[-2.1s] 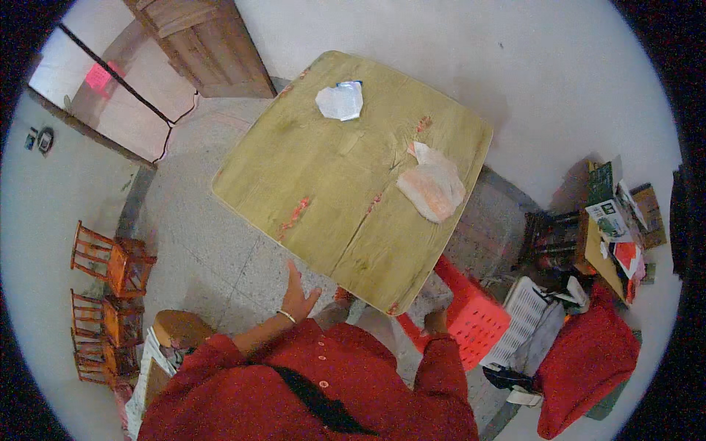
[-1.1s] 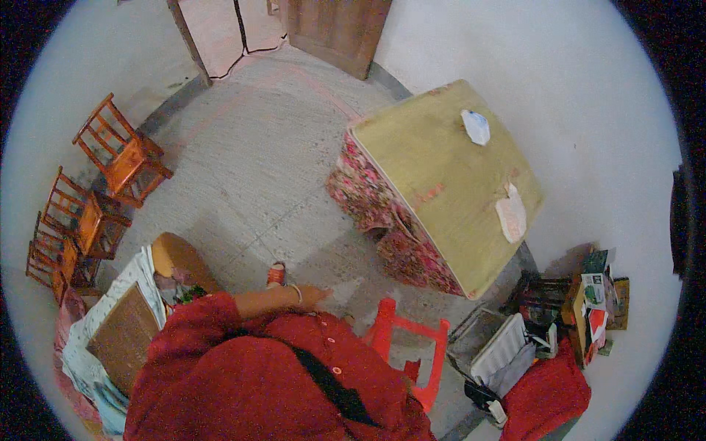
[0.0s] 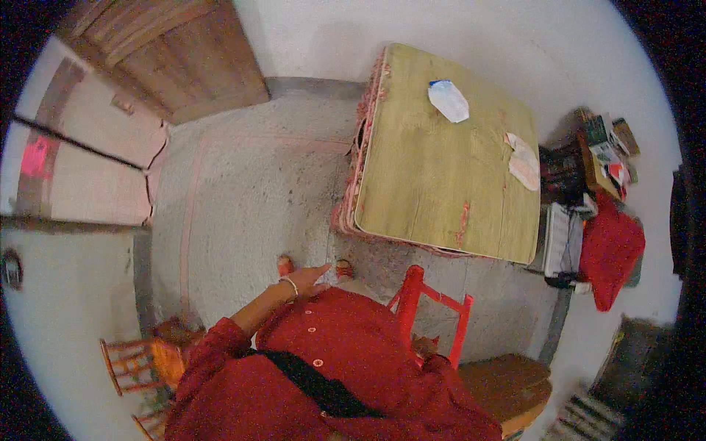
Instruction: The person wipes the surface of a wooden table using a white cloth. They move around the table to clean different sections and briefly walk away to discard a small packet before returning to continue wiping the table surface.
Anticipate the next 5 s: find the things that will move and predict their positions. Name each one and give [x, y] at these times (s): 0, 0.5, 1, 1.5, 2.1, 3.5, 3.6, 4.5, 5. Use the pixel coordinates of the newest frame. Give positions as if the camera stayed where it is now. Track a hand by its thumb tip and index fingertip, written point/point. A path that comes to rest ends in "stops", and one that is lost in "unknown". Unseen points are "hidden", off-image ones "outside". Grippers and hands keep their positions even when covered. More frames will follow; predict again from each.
red plastic stool: [432, 320] [371, 331] [310, 321] [259, 297] [227, 209] [254, 165] [257, 162] [247, 170] [247, 170]
white and blue packet: [448, 100] [448, 100] [448, 100] [448, 100] [448, 100] [446, 97] [445, 98] [438, 143] [381, 301]
left hand: [328, 286]/[329, 262] [270, 242]/[285, 224] [276, 206]/[300, 196] [319, 151]/[335, 152] [399, 70]/[407, 71] [452, 75]/[456, 79] [451, 78]/[454, 83] [445, 113]/[447, 111] [416, 276]/[419, 275]
right hand: [415, 342]/[417, 344] [347, 350]/[351, 342] [277, 326]/[282, 327] [225, 285]/[225, 292] [213, 191]/[205, 197] [268, 139]/[264, 141] [269, 140]/[266, 143] [259, 170]/[257, 174] [242, 217]/[242, 216]

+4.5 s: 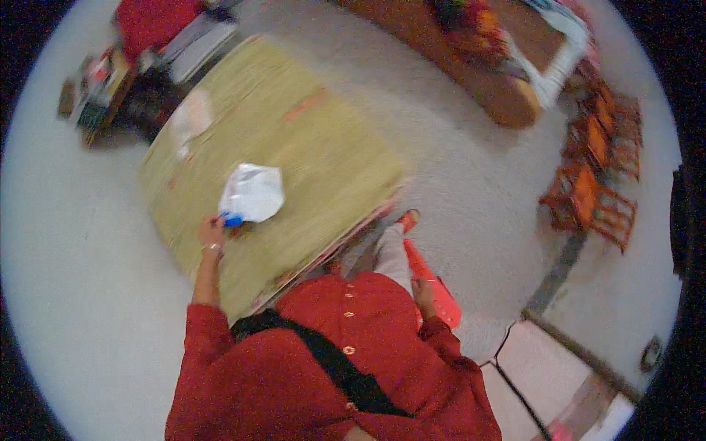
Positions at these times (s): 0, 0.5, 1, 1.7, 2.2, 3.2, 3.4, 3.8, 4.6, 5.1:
white and blue packet: [252, 194] [423, 100] [558, 220] [579, 289] [590, 260] [580, 281] [575, 323] [531, 373] [466, 335] [458, 374]
mesh door curtain with black seam: [529, 402] [529, 402] [529, 402] [529, 402] [529, 402] [525, 321] [523, 325] [496, 249] [608, 226] hidden
left hand: [225, 217]/[221, 217] [392, 93]/[388, 92] [573, 187]/[573, 185] [597, 269]/[599, 273] [629, 286]/[630, 294] [598, 304]/[600, 305] [607, 311]/[616, 305] [641, 275]/[647, 267] [623, 229]/[627, 213] [603, 261]/[608, 252]
right hand: [415, 283]/[417, 280] [459, 254]/[458, 256] [544, 237]/[545, 233] [573, 284]/[569, 285] [585, 263]/[583, 267] [576, 295]/[577, 294] [565, 334]/[567, 335] [518, 380]/[517, 382] [468, 338]/[461, 339] [462, 379]/[458, 376]

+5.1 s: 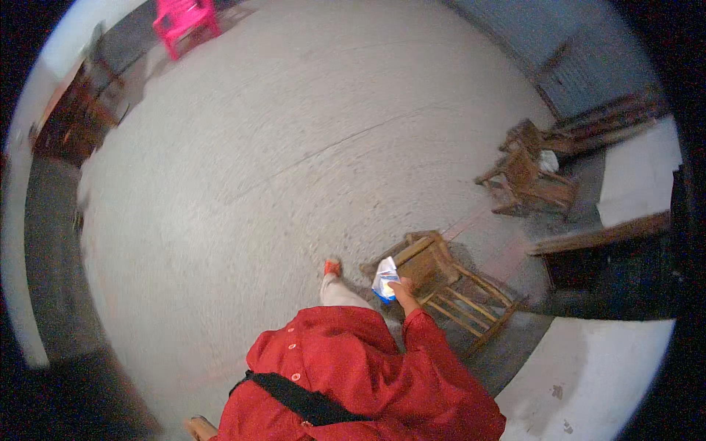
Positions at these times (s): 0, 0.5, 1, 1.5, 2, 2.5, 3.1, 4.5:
white and blue packet: [385, 280] [405, 140] [458, 113] [475, 97] [459, 84] [493, 109] [499, 120] [511, 180]
left hand: [182, 408]/[183, 421] [271, 114]/[264, 105] [468, 90]/[478, 84] [470, 83]/[471, 84] [454, 67]/[456, 68] [494, 84]/[506, 81] [470, 63]/[475, 62] [491, 64]/[496, 73]
right hand: [387, 282]/[389, 282] [408, 141]/[408, 145] [467, 108]/[470, 111] [486, 96]/[486, 101] [473, 83]/[470, 89] [505, 112]/[504, 115] [506, 126]/[502, 127] [504, 162]/[504, 166]

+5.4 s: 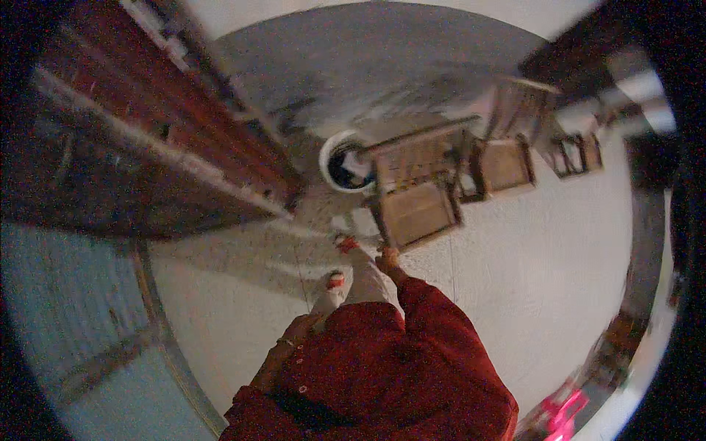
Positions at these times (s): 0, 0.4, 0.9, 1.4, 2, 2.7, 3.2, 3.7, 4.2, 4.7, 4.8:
left hand: [319, 329]/[322, 309] [319, 317]/[333, 310] [414, 346]/[405, 339] [457, 335]/[453, 332] [529, 294]/[523, 293] [569, 271]/[564, 267] [583, 234]/[577, 232] [602, 219]/[597, 218] [613, 210]/[609, 209] [617, 182]/[614, 180] [614, 177]/[611, 175]
right hand: [379, 257]/[380, 252] [401, 330]/[403, 329] [418, 355]/[418, 356] [487, 325]/[483, 326] [488, 346]/[484, 349] [574, 313]/[572, 314] [589, 268]/[587, 270] [585, 275]/[582, 280] [621, 225]/[620, 226] [619, 199]/[618, 201] [617, 202]/[617, 205]

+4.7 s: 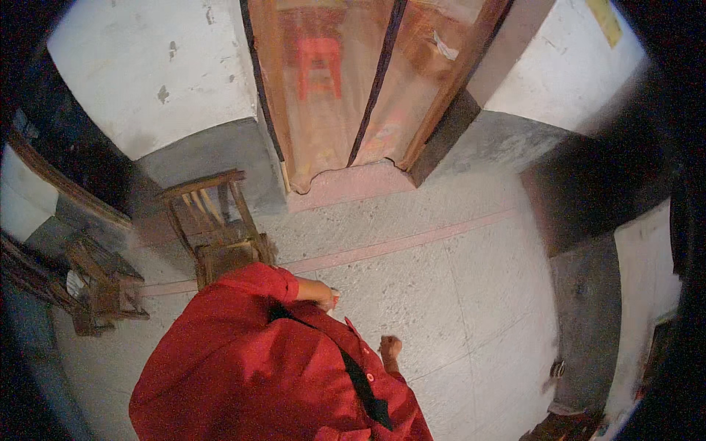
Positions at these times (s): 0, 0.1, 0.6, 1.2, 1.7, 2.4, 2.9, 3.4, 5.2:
mesh door curtain with black seam: [373, 88] [373, 88] [373, 88] [336, 81] [342, 86] [367, 122] [286, 135] hidden hidden
left hand: [326, 318]/[322, 313] [325, 305]/[320, 301] [375, 176]/[369, 173] [363, 90]/[355, 85] [332, 61]/[328, 63] [268, 62]/[264, 69] [271, 95]/[271, 102] [342, 62]/[341, 68] [331, 42]/[331, 46]
right hand: [384, 337]/[383, 342] [391, 339]/[390, 344] [426, 255]/[428, 260] [371, 94]/[371, 90] [382, 66]/[382, 67] [435, 79]/[437, 78] [415, 95]/[416, 95] [378, 61]/[378, 64] [349, 40]/[350, 43]

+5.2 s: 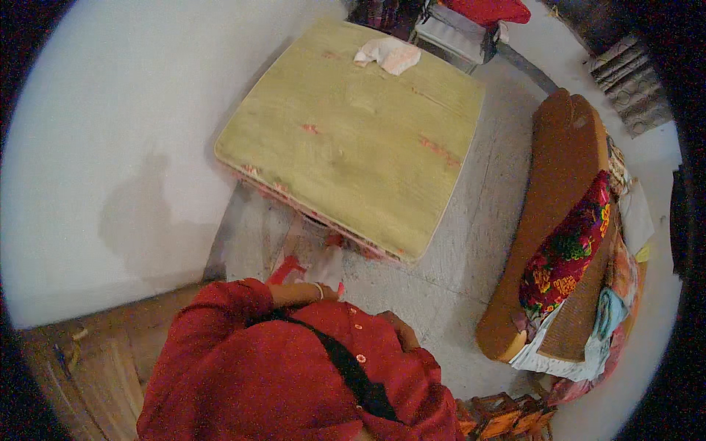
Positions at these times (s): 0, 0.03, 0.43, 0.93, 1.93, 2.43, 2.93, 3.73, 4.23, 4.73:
red plastic stool: [296, 276] [296, 276] [296, 276] [297, 273] [301, 266] [307, 249] [299, 235] [270, 188] [270, 188] hidden
white cloth: [388, 55] [388, 55] [388, 55] [388, 55] [388, 55] [388, 55] [388, 55] [388, 55] [383, 55] [327, 132]
left hand: [339, 302]/[338, 301] [338, 299]/[338, 298] [329, 283]/[331, 283] [309, 276]/[311, 276] [274, 269]/[276, 271] [286, 258]/[288, 258] [292, 244]/[293, 243] [300, 148]/[301, 121] [298, 150]/[299, 124] [299, 135]/[296, 103]
right hand: [376, 318]/[379, 313] [375, 315]/[378, 311] [376, 315]/[368, 311] [332, 295]/[330, 288] [292, 267]/[295, 265] [305, 254]/[308, 252] [303, 251]/[305, 249] [387, 80]/[396, 70] [377, 70]/[376, 63] [342, 149]/[336, 143]

